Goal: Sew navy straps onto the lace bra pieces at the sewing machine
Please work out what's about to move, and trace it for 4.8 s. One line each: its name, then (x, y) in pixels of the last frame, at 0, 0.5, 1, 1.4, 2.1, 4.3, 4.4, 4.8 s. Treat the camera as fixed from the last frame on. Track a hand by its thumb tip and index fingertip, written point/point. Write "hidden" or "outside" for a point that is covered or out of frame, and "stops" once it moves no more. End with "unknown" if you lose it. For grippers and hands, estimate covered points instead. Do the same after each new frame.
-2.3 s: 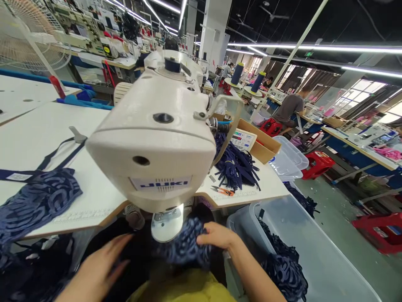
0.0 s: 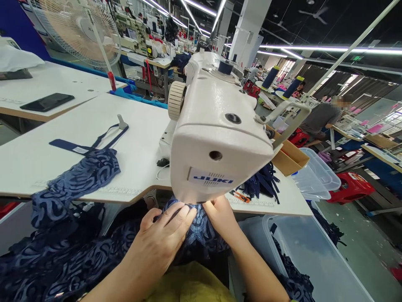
left hand: (182, 226)/(196, 214) (180, 222)/(195, 210) (180, 224)/(195, 210) (174, 222)/(191, 208) (189, 229)/(195, 212) unknown
right hand: (206, 198)/(202, 197) (205, 194)/(199, 195) (203, 194)/(197, 195) (202, 195)/(196, 199) (206, 197)/(202, 198) (208, 211)/(208, 215) (212, 209)/(211, 212) (244, 213)/(233, 210)

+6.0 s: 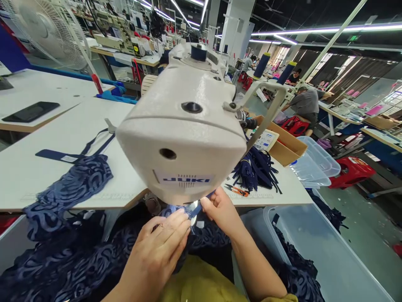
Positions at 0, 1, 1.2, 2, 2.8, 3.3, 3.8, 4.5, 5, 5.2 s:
navy strap: (196, 210) (190, 220) (190, 220) (190, 225) (191, 224) (191, 224) (189, 226) (192, 228) (194, 225) (193, 224)
left hand: (184, 233)/(191, 220) (177, 234)/(190, 220) (176, 232)/(190, 219) (183, 232)/(195, 218) (187, 223)/(192, 210) (188, 222)/(194, 209) (184, 226)/(189, 209) (188, 227)/(194, 212) (189, 224)/(194, 209) (188, 224)/(194, 209)
right hand: (201, 200)/(203, 196) (197, 202)/(197, 198) (196, 202)/(197, 197) (194, 199)/(198, 198) (190, 190)/(184, 183) unknown

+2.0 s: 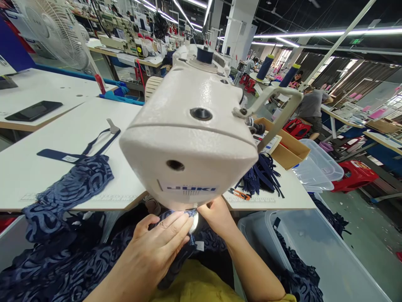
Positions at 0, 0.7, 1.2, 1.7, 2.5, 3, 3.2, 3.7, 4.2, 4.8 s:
navy lace bra piece: (193, 243) (196, 243) (195, 241) (194, 243) (198, 246) (199, 244) (199, 243) (195, 245) (193, 250) (165, 244)
navy strap: (192, 231) (193, 230) (193, 229) (191, 231) (194, 233) (196, 230) (195, 229) (193, 230) (196, 232) (173, 261)
left hand: (185, 237)/(197, 223) (188, 228)/(194, 215) (190, 227)/(196, 213) (186, 232)/(191, 214) (189, 232)/(195, 217) (191, 230)/(196, 213) (190, 229)/(196, 214) (190, 229)/(192, 215) (186, 236)/(199, 217) (178, 254)/(169, 276)
right hand: (196, 203)/(199, 202) (192, 194)/(185, 186) unknown

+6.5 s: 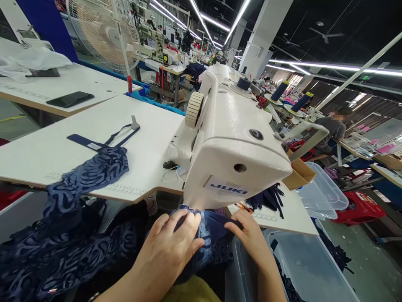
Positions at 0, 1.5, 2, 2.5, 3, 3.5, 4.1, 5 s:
navy lace bra piece: (207, 242) (201, 244) (202, 244) (202, 244) (201, 244) (200, 244) (203, 245) (200, 261)
left hand: (202, 235)/(202, 218) (177, 234)/(199, 224) (177, 233)/(200, 221) (177, 233)/(200, 220) (178, 234)/(198, 219) (173, 237)/(194, 219) (183, 236)/(200, 218) (166, 250)/(142, 264)
right hand: (226, 223)/(233, 229) (213, 218)/(209, 209) (209, 209)/(200, 215) (208, 210)/(203, 217) (208, 211)/(202, 217) (208, 211)/(202, 217) (211, 212)/(207, 208) unknown

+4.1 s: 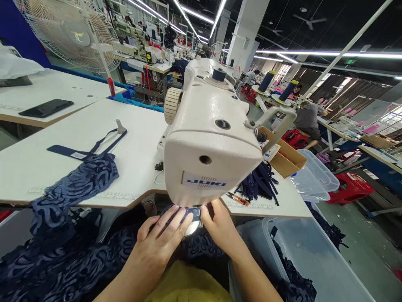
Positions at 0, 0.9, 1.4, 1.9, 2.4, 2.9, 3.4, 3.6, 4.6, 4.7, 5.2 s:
navy lace bra piece: (198, 242) (197, 257) (198, 245) (205, 244) (180, 257) (186, 259) (189, 254) (190, 252) (180, 265) (178, 260) (187, 254)
navy strap: hidden hidden (129, 242) (52, 215) (182, 230) (187, 240) (189, 239) (191, 238) (186, 246) (190, 244) (187, 244)
left hand: (176, 236)/(192, 216) (161, 251)/(138, 268) (21, 260)/(12, 287) outside (182, 233)/(182, 237) (183, 239)/(179, 248) (173, 246)/(185, 233) (171, 247)/(186, 232) (177, 245)/(181, 240) (174, 240)/(178, 229) (186, 249)/(183, 254)

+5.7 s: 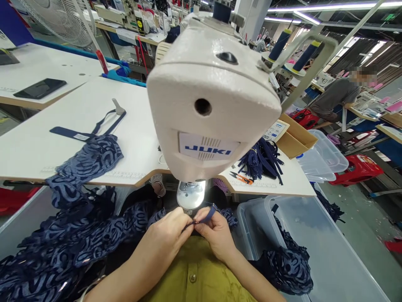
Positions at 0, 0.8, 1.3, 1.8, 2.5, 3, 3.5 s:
navy lace bra piece: (188, 222) (196, 225) (194, 209) (200, 213) (203, 212) (201, 215) (203, 216)
navy strap: (207, 215) (213, 207) (196, 189) (199, 191) stops
left hand: (191, 224)/(189, 232) (193, 218)/(193, 222) (188, 217)/(199, 205) (189, 210)/(200, 195) (196, 206)/(202, 196) (194, 202)/(196, 190) (196, 204)/(199, 191)
right hand: (196, 225)/(196, 222) (200, 212)/(198, 214) (199, 193)/(202, 188) unknown

